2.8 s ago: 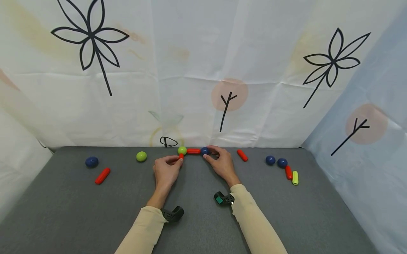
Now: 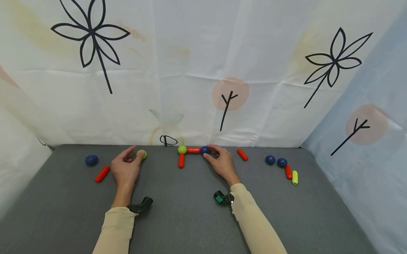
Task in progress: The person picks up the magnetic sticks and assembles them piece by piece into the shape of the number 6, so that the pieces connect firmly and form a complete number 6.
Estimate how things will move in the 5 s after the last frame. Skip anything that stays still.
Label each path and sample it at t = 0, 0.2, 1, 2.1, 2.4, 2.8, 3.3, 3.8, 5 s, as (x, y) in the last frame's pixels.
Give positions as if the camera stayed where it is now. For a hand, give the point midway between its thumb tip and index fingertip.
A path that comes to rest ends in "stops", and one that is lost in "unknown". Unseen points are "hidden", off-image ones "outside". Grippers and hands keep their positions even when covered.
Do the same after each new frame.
lime green magnetic ball: (142, 155) (142, 155) (159, 157) (179, 170) stops
left hand: (136, 149) (139, 151) (157, 156) (178, 170) (180, 169) (180, 169) (181, 169) (182, 168) (167, 158)

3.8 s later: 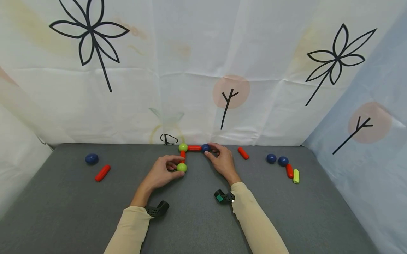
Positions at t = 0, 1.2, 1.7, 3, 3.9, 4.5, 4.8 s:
red magnetic stick: (103, 173) (103, 173) (103, 173) hidden (99, 172) (99, 173) (111, 170)
left hand: (182, 167) (167, 157) (146, 154) (113, 159) (99, 169) (101, 173) (113, 169)

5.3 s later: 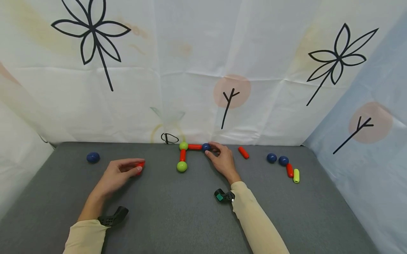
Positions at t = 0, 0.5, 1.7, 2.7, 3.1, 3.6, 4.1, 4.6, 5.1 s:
red magnetic stick: (139, 167) (162, 175) (183, 179) stops
left hand: (140, 166) (163, 172) (183, 176) (183, 177) (182, 177) (178, 175) (159, 164) (117, 153) (85, 152)

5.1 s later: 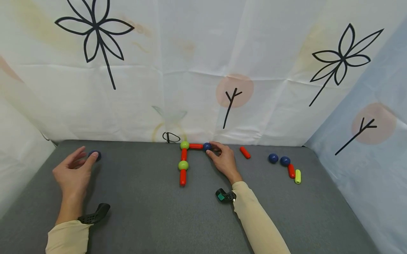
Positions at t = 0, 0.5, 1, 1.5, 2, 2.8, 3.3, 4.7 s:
dark blue magnetic ball: (95, 156) (95, 156) (96, 157) (98, 160) (99, 160) (134, 159) (156, 167) (182, 191)
left hand: (87, 150) (90, 154) (94, 156) (93, 158) (95, 158) (132, 157) (154, 167) (181, 192)

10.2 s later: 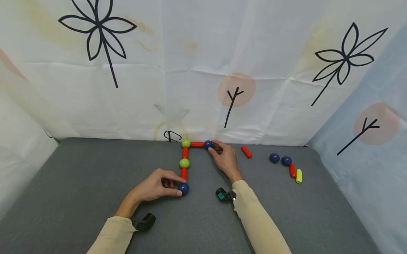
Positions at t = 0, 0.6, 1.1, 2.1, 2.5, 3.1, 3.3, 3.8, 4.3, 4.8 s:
red magnetic stick: (246, 152) (246, 152) (246, 152) (246, 151) (244, 151) (243, 150) (241, 149) (219, 151) (202, 162) (198, 164)
right hand: (209, 145) (211, 144) (223, 140) (244, 147) (240, 148) (240, 147) (236, 146) (214, 151) (195, 163) (192, 165)

